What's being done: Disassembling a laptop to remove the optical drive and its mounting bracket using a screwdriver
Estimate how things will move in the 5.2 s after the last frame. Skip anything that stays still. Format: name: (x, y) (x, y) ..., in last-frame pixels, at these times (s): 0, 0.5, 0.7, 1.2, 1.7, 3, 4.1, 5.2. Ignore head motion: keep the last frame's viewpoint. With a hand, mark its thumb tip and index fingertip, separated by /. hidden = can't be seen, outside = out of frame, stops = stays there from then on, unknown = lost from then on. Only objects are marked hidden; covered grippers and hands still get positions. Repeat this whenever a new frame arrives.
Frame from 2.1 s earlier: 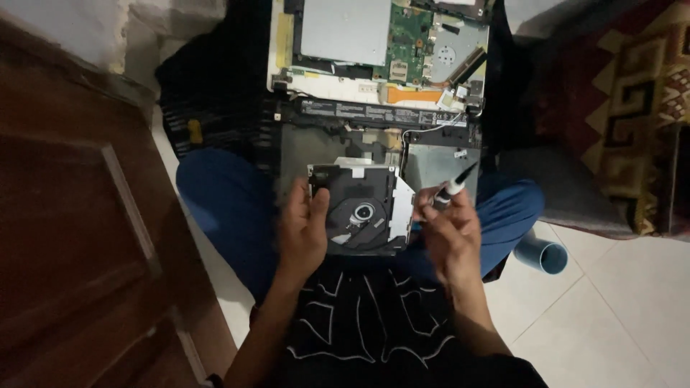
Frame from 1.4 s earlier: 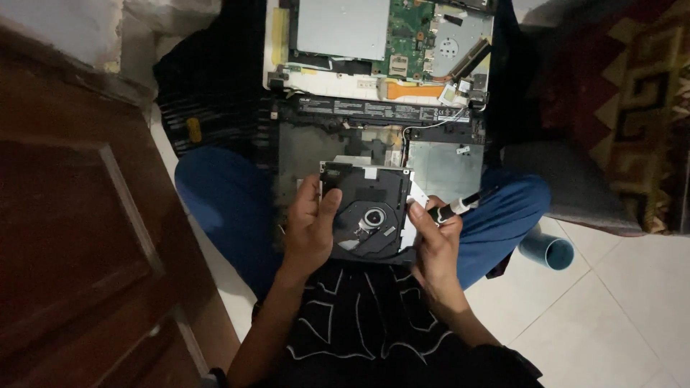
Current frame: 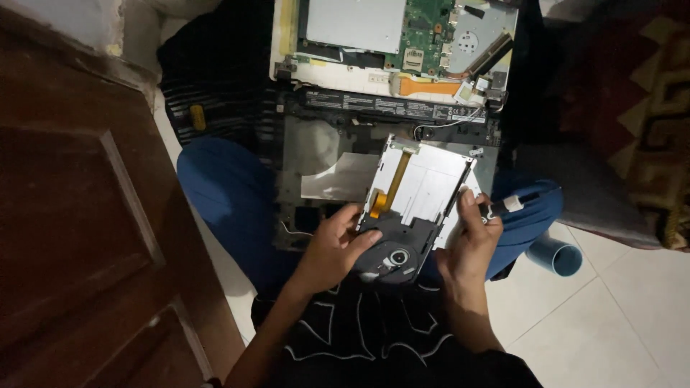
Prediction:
black and silver optical drive: (411, 211) (408, 209) (401, 213) (398, 226) (382, 237) (380, 239) (367, 234) (375, 236)
black and white screwdriver: (505, 206) (496, 199) (485, 201) (478, 213) (456, 221) (401, 242) (373, 216) (379, 245)
left hand: (379, 236)/(379, 213) (365, 234)/(362, 203) (363, 229)/(361, 210) (369, 239)/(364, 222) (379, 253)/(362, 216) (373, 259)/(343, 204) (363, 249)/(330, 200) (366, 255)/(335, 195)
right hand: (467, 188)/(470, 204) (465, 191)/(466, 200) (450, 195)/(458, 200) (437, 213)/(443, 217) (418, 221)/(425, 223) (415, 268)/(424, 241) (391, 257)/(378, 224) (389, 299)/(389, 283)

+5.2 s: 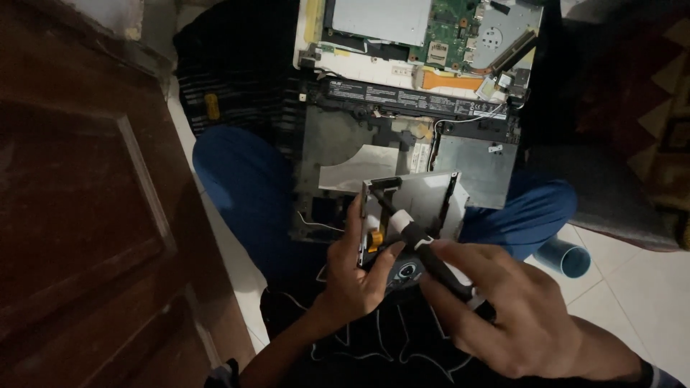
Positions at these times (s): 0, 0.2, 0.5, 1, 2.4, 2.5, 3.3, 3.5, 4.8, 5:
black and silver optical drive: (408, 232) (410, 233) (407, 207) (406, 187) (382, 164) (382, 165) (392, 167) (413, 180) stops
black and white screwdriver: (418, 241) (421, 242) (523, 194) (503, 192) (467, 172) (465, 171) (506, 194) (505, 192) (508, 199) (503, 201)
left hand: (397, 250)/(369, 189) (394, 252)/(367, 193) (384, 217)/(366, 152) (389, 199)/(385, 145) (377, 180)/(378, 147) (376, 178)/(377, 146) (376, 169)/(378, 129) (388, 158)/(386, 129) (453, 154)/(450, 145) (418, 142)/(416, 130)
right hand: (428, 296)/(430, 280) (436, 308)/(438, 285) (563, 209)/(564, 195) (537, 195)/(522, 189) (481, 179)/(493, 174) (480, 177)/(491, 172) (522, 203)/(531, 201) (517, 205)/(527, 202) (522, 210)/(534, 208) (519, 213)/(529, 208)

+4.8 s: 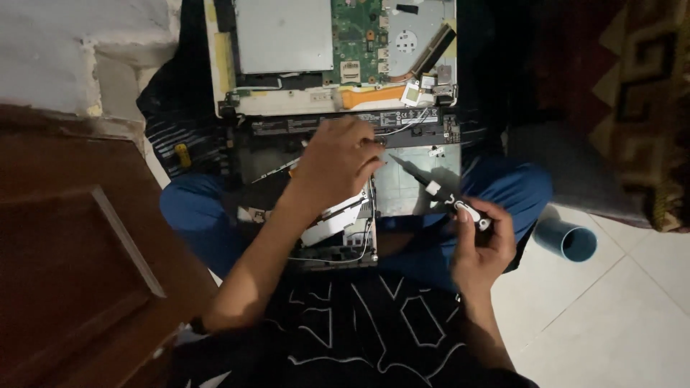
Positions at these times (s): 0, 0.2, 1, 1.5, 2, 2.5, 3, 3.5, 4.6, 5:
black and silver optical drive: (323, 221) (323, 221) (323, 221) (323, 221) (323, 221) (323, 221) (323, 221) (323, 221) (314, 183) (317, 186)
black and white screwdriver: (445, 198) (442, 200) (486, 208) (482, 209) (475, 200) (490, 211) (485, 212) (460, 210) (342, 152) (338, 154)
left hand: (380, 162)/(376, 154) (332, 160)/(327, 150) (396, 161)/(388, 162) (387, 153)/(383, 155) (359, 174)/(355, 164) (393, 168)/(396, 164) (387, 160)/(382, 163) (329, 167)/(314, 146) (336, 165)/(326, 161) (339, 169)/(328, 161)
right hand: (460, 208)/(472, 203) (459, 210)/(468, 204) (509, 215)/(516, 213) (505, 217)/(514, 214) (485, 202)/(502, 199) (508, 223)/(522, 216) (505, 220)/(521, 216) (475, 217)/(489, 214) (346, 160)/(351, 151) (346, 165)/(346, 155)

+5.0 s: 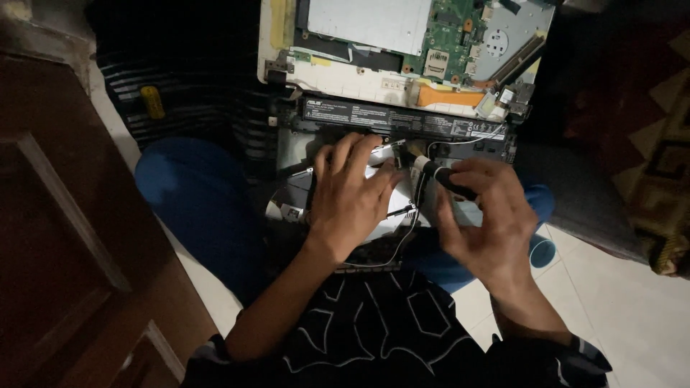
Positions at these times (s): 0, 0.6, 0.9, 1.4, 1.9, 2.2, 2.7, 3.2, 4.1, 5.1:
black and silver optical drive: (392, 198) (391, 207) (391, 224) (389, 233) (389, 231) (390, 229) (391, 229) (391, 223) (392, 218) (391, 217)
black and white screwdriver: (438, 172) (420, 163) (412, 165) (410, 167) (409, 161) (416, 157) (427, 157) (416, 157) (428, 157) (429, 157)
right hand: (442, 186)/(453, 178) (431, 176)/(434, 162) (415, 170)/(424, 136) (404, 163)/(418, 118) (403, 158)/(428, 117) (451, 162)/(407, 121) (461, 161)/(420, 116) (455, 171)/(407, 120) (443, 165)/(425, 90) (471, 179)/(434, 130)

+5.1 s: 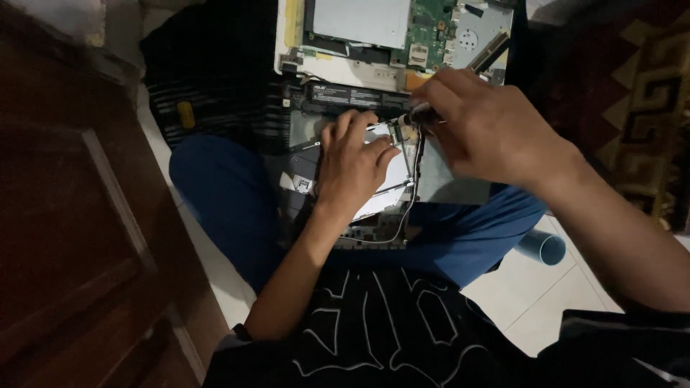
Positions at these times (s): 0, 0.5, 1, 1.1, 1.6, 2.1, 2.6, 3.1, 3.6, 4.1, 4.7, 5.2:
black and silver optical drive: (388, 177) (387, 178) (387, 177) (387, 177) (387, 178) (386, 178) (387, 178) (410, 179) (402, 170) stops
black and white screwdriver: (416, 116) (413, 117) (413, 116) (414, 118) (416, 114) (412, 118) (419, 121) (478, 160) (476, 186) (480, 193) (479, 199) (511, 226)
left hand: (398, 150)/(386, 145) (399, 150)/(386, 145) (397, 150)/(385, 144) (397, 152)/(384, 148) (397, 151)/(383, 145) (397, 152)/(383, 146) (394, 152)/(381, 147) (393, 149)/(383, 145) (443, 159)/(436, 156) (438, 149)/(423, 151) (403, 152)/(398, 155) (432, 150)/(418, 155)
right hand: (454, 134)/(418, 89) (426, 121)/(413, 87) (413, 114)/(428, 94) (429, 122)/(410, 94) (411, 111)/(422, 87) (434, 126)/(410, 93) (429, 124)/(430, 97) (487, 167)/(502, 156) (480, 192)/(494, 188) (485, 200)/(500, 196) (483, 203)/(499, 201) (518, 232)/(535, 232)

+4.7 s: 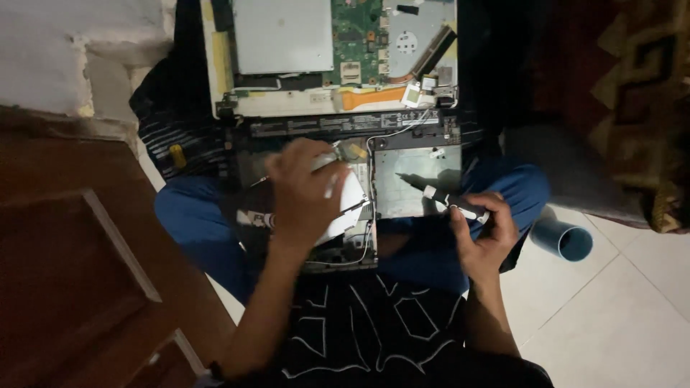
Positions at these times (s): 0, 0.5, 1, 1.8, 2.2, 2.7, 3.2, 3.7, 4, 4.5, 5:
black and silver optical drive: (270, 212) (270, 212) (270, 212) (213, 210) (218, 214) (224, 216) (219, 214) (222, 216) stops
black and white screwdriver: (446, 200) (491, 225) (491, 252) (372, 178) (367, 180) (356, 182) (332, 172) (341, 166) (343, 161) (344, 161) (350, 161)
left hand: (347, 166)/(342, 169) (383, 157)/(371, 164) (347, 174)/(348, 172) (336, 175)/(331, 164) (339, 180)/(338, 164) (340, 180)/(342, 167) (337, 177)/(337, 179) (339, 174)/(339, 168) stops
right hand: (450, 205)/(469, 200) (497, 232)/(520, 230) (504, 264)/(513, 252) (381, 184)/(392, 173) (377, 188)/(385, 178) (371, 197)/(363, 183) (339, 177)/(350, 181) (363, 175)/(327, 152) (369, 176)/(334, 147) (342, 163)/(358, 161) (374, 170)/(342, 142)

